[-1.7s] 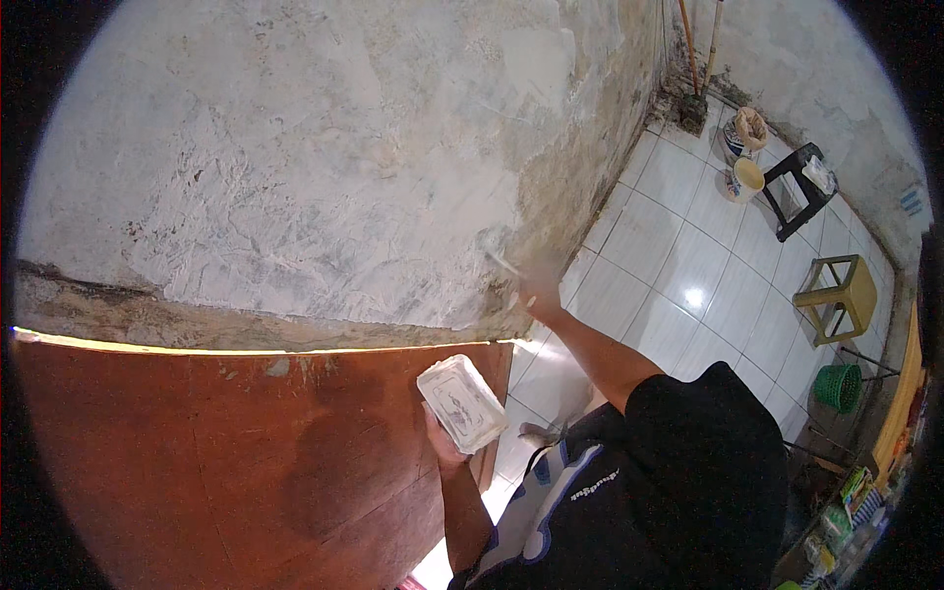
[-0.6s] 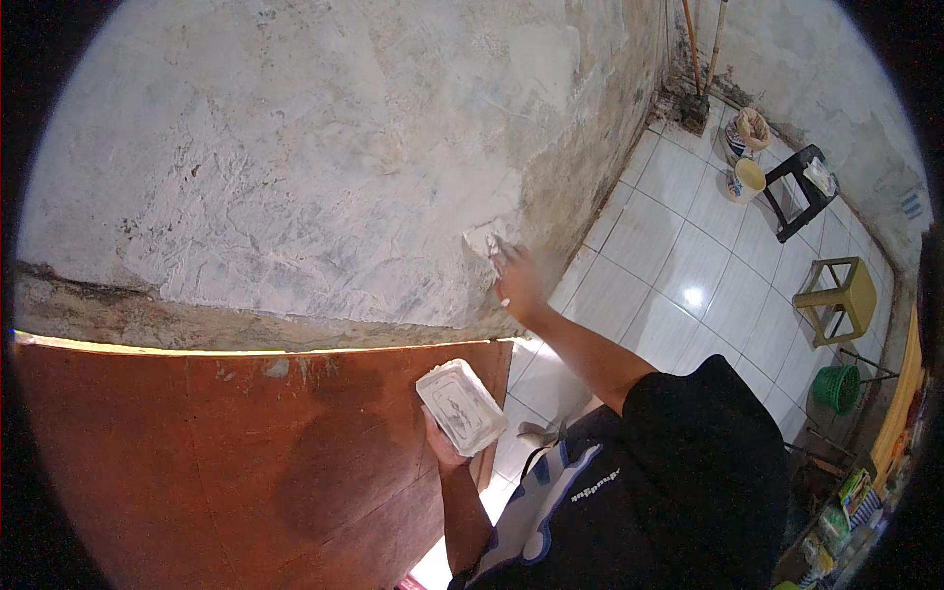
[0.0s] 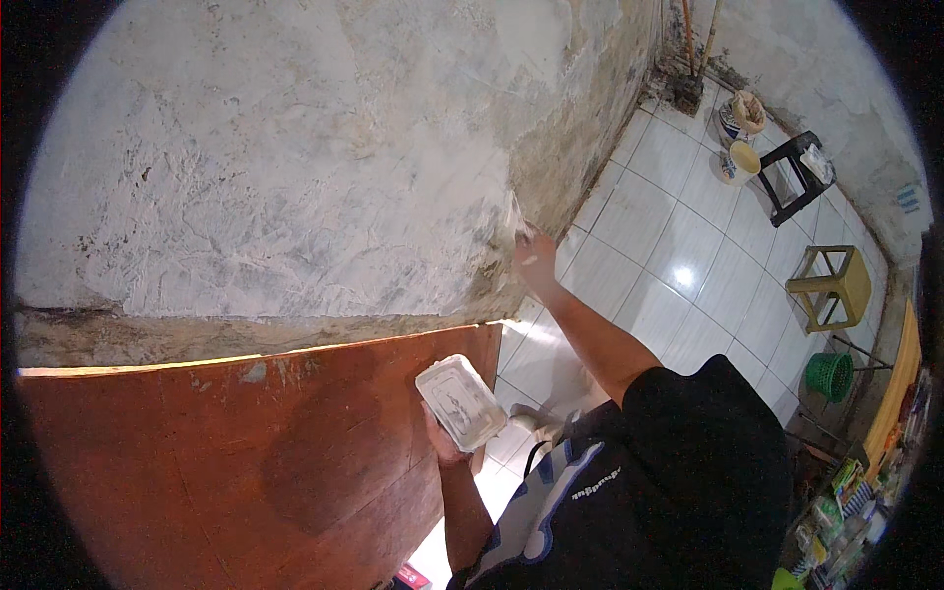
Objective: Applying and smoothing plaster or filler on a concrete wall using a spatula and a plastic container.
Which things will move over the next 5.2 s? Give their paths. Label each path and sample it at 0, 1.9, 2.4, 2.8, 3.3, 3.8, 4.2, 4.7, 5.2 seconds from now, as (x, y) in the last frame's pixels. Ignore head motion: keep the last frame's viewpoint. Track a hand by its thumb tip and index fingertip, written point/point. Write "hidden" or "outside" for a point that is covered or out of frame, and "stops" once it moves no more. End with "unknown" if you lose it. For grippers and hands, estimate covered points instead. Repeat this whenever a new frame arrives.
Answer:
plaster-covered red spatula: (519, 217) (469, 226) (476, 219) (480, 255) (466, 265) (487, 223) (482, 225) (471, 280) (469, 256)
right hand: (512, 245)/(517, 230) (472, 264)/(477, 240) (482, 259)/(484, 231) (490, 286)/(479, 263) (484, 288)/(477, 266) (493, 252)/(498, 233) (491, 257)/(491, 233) (482, 304)/(468, 285) (480, 283)/(474, 258)

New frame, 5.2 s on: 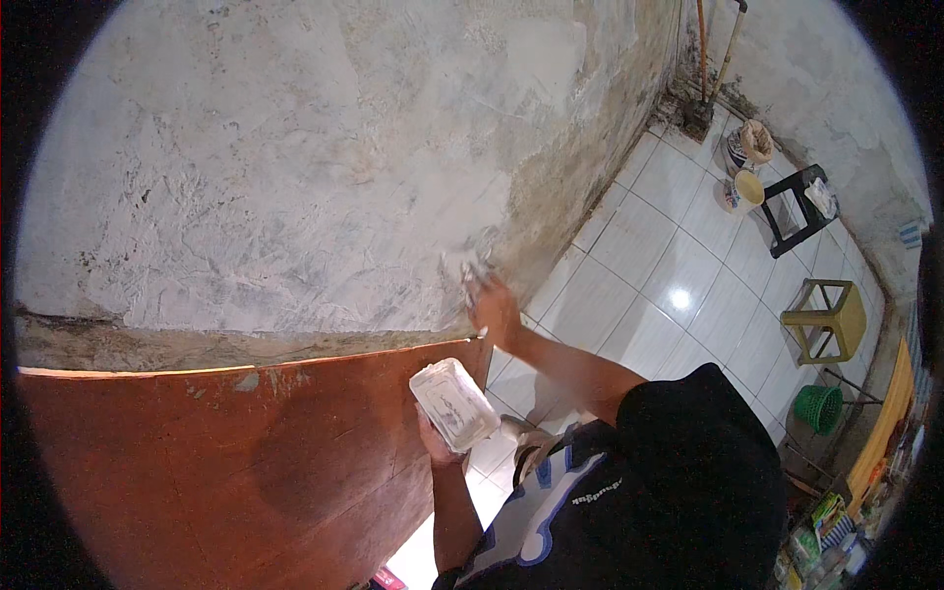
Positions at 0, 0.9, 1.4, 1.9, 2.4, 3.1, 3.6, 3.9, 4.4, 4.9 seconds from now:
white rectangular plastic tub: (454, 404) (456, 413) (462, 419) (473, 432) (474, 416) (475, 401) (460, 416) (454, 423) (439, 449) (412, 471)
plaster-covered red spatula: (466, 274) (482, 327) (477, 304) (475, 286) (525, 247) (489, 291) (507, 284) (468, 344) (470, 397) (436, 484)
left hand: (417, 406)/(434, 381) (420, 417)/(440, 401) (424, 420)/(445, 401) (435, 433)/(452, 412) (440, 414)/(455, 392) (445, 406)/(459, 384) (429, 417)/(443, 395) (419, 430)/(434, 403) (403, 467)/(417, 436) (382, 494)/(397, 455)
right hand: (474, 301)/(470, 277) (482, 342)/(485, 337) (466, 318)/(471, 315) (476, 297)/(482, 296) (515, 261)/(523, 267) (487, 314)/(489, 310) (501, 302)/(507, 304) (478, 351)/(485, 344) (488, 411)/(493, 395) (449, 502)/(458, 453)

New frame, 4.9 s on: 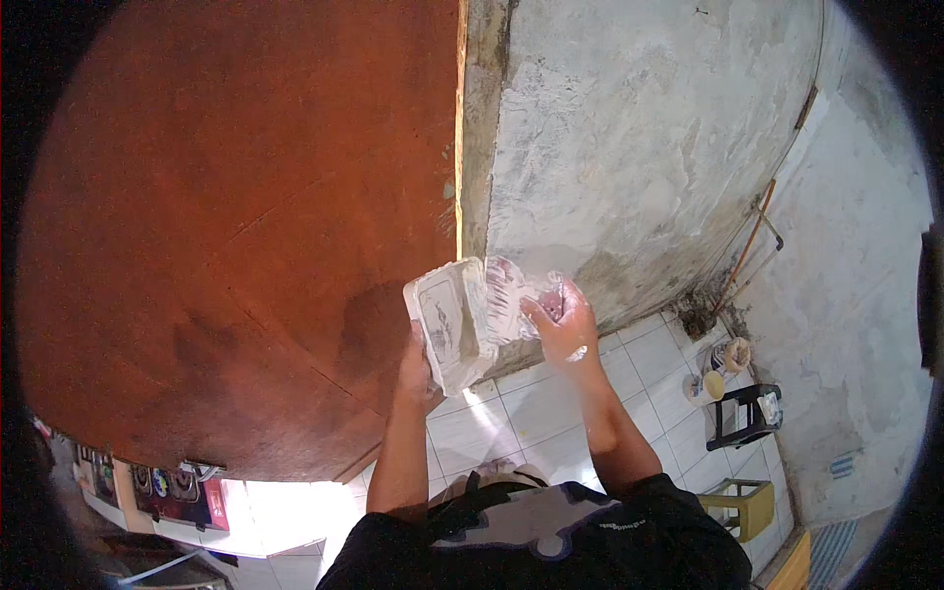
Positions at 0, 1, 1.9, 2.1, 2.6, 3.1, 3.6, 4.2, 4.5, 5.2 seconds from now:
white rectangular plastic tub: (451, 324) (472, 313) (529, 342) (541, 344) (504, 309) (504, 302) (483, 309) (526, 323) (533, 322) (522, 337)
plaster-covered red spatula: (515, 299) (506, 314) (566, 292) (588, 277) (601, 282) (537, 330) (569, 344) (564, 342) (593, 354) (563, 292)
left hand: (415, 323)/(445, 311) (433, 306)/(472, 295) (481, 330)/(499, 321) (509, 334)/(513, 314) (455, 296)/(493, 282) (467, 284)/(505, 277) (438, 293)/(473, 281) (503, 306)/(523, 306) (514, 303)/(527, 309) (513, 314)/(513, 329)
right hand: (524, 306)/(540, 290) (511, 327)/(523, 321) (579, 274)/(559, 276) (597, 265)/(570, 266) (613, 303)/(612, 295) (560, 358)/(550, 338) (589, 369)/(581, 345) (581, 336)/(591, 314) (602, 354)/(599, 355) (561, 298)/(563, 292)

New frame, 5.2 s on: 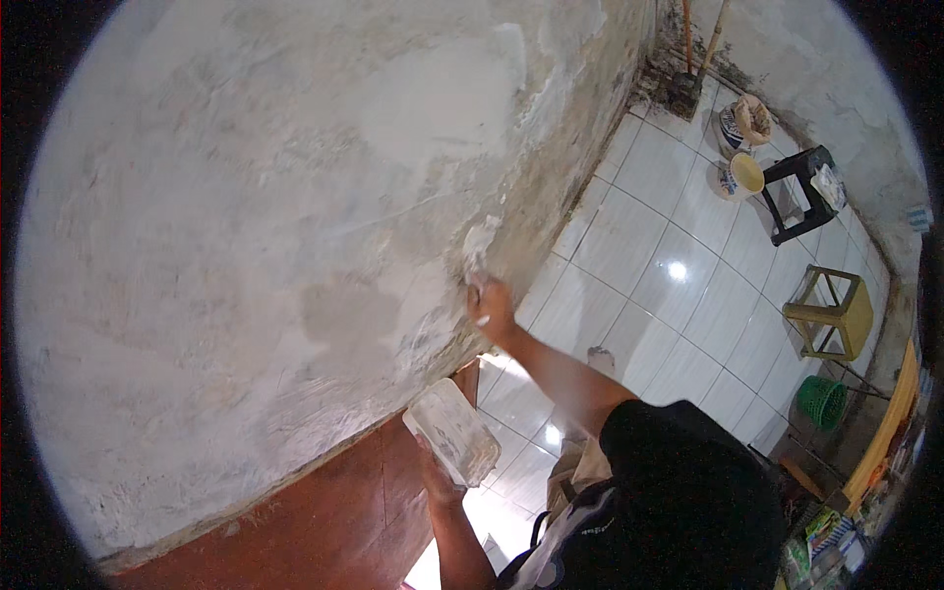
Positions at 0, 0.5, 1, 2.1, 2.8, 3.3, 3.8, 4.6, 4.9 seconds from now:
white rectangular plastic tub: (451, 432) (472, 396) (485, 408) (455, 423) (451, 424) (588, 299) (762, 202) (762, 167) (702, 151)
plaster-covered red spatula: (475, 273) (499, 273) (494, 266) (471, 259) (492, 264) (772, 275) (857, 283) (819, 227) (789, 194)
left hand: (417, 438)/(442, 414) (440, 394)/(458, 380) (455, 404)/(472, 395) (424, 428)/(445, 402) (406, 432)/(436, 401) (507, 304)/(560, 264) (728, 167)/(747, 167) (733, 149)/(752, 134) (690, 154)/(674, 140)
right hand: (477, 286)/(476, 273) (507, 270)/(506, 268) (492, 264)/(494, 266) (476, 286)/(475, 267) (496, 289)/(495, 277) (777, 300)/(778, 281) (870, 304)/(866, 282) (831, 246)/(833, 230) (807, 204)/(801, 198)

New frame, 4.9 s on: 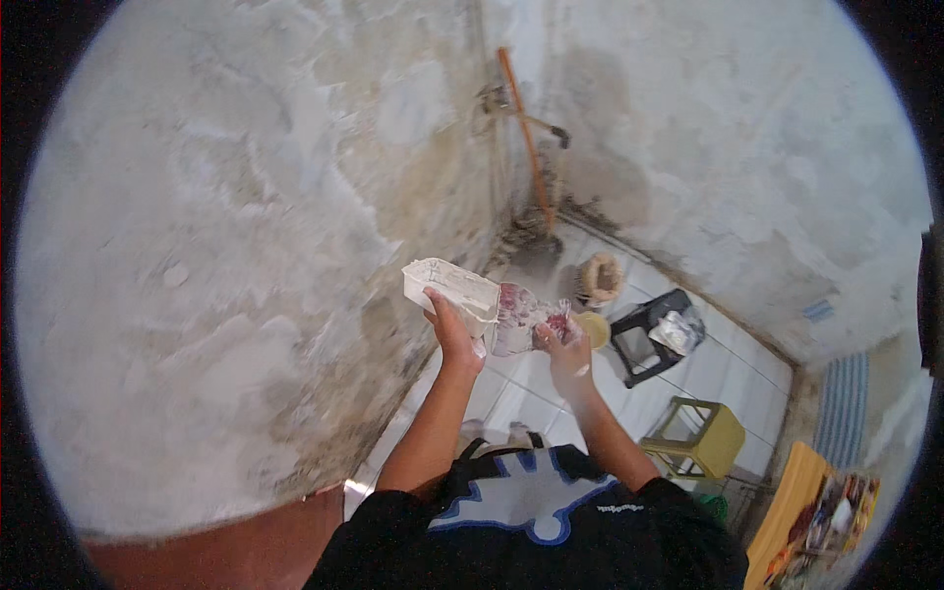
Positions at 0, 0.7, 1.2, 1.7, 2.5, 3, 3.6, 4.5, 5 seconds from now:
white rectangular plastic tub: (453, 292) (308, 347) (308, 318) (289, 310) (361, 196) (357, 191) (320, 222) (288, 280) (291, 281)
plaster-covered red spatula: (524, 320) (391, 178) (380, 221) (397, 164) (461, 201) (457, 207) (432, 179) (394, 169) (383, 212)
left hand: (425, 293)/(440, 285) (276, 364)/(288, 330) (276, 332)/(293, 305) (253, 332)/(270, 303) (327, 206)/(334, 197) (333, 205)/(319, 202) (310, 242)/(284, 241) (269, 304)/(256, 310) (273, 302)/(257, 307)
right hand: (542, 326)/(543, 323) (390, 195)/(394, 199) (392, 230)/(396, 224) (396, 180)/(400, 180) (472, 201)/(471, 197) (467, 205)/(461, 201) (443, 184)/(438, 182) (394, 195)/(395, 185) (406, 226)/(400, 213)

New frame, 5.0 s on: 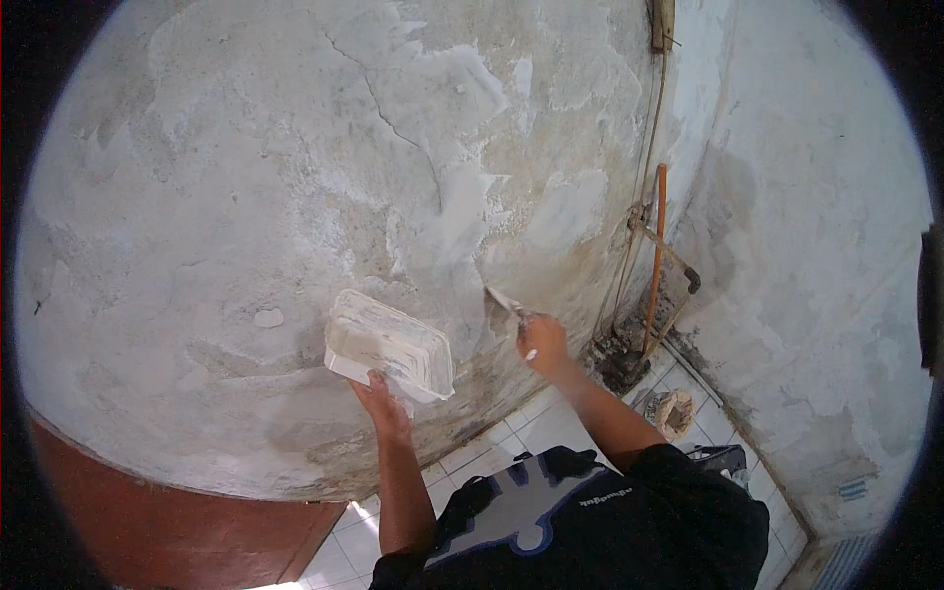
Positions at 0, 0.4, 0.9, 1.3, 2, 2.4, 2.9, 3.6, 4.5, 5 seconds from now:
white rectangular plastic tub: (389, 347) (383, 344) (486, 349) (592, 405) (672, 463) (704, 473) (736, 442) (696, 448) (622, 454) (600, 472)
plaster-covered red spatula: (504, 302) (493, 263) (564, 337) (685, 401) (710, 470) (739, 484) (751, 448) (706, 453) (635, 451) (610, 466)
small clear plastic cup: hidden hidden hidden hidden (744, 477) (744, 477) (744, 477) (726, 481) (658, 464) (634, 476)
left hand: (365, 366)/(346, 352) (359, 365)/(343, 347) (438, 344)/(465, 328) (566, 382)/(587, 380) (667, 441)/(675, 442) (703, 448)/(711, 456) (733, 425)/(736, 432) (695, 434)/(692, 440) (615, 447)/(616, 449) (592, 468)/(594, 467)
right hand: (523, 326)/(521, 309) (502, 284)/(504, 261) (566, 355)/(567, 350) (692, 415)/(705, 402) (711, 481)/(719, 468) (743, 509)/(743, 491) (756, 497)/(751, 504) (713, 491)/(721, 489) (651, 467)/(659, 470) (625, 482)/(639, 474)

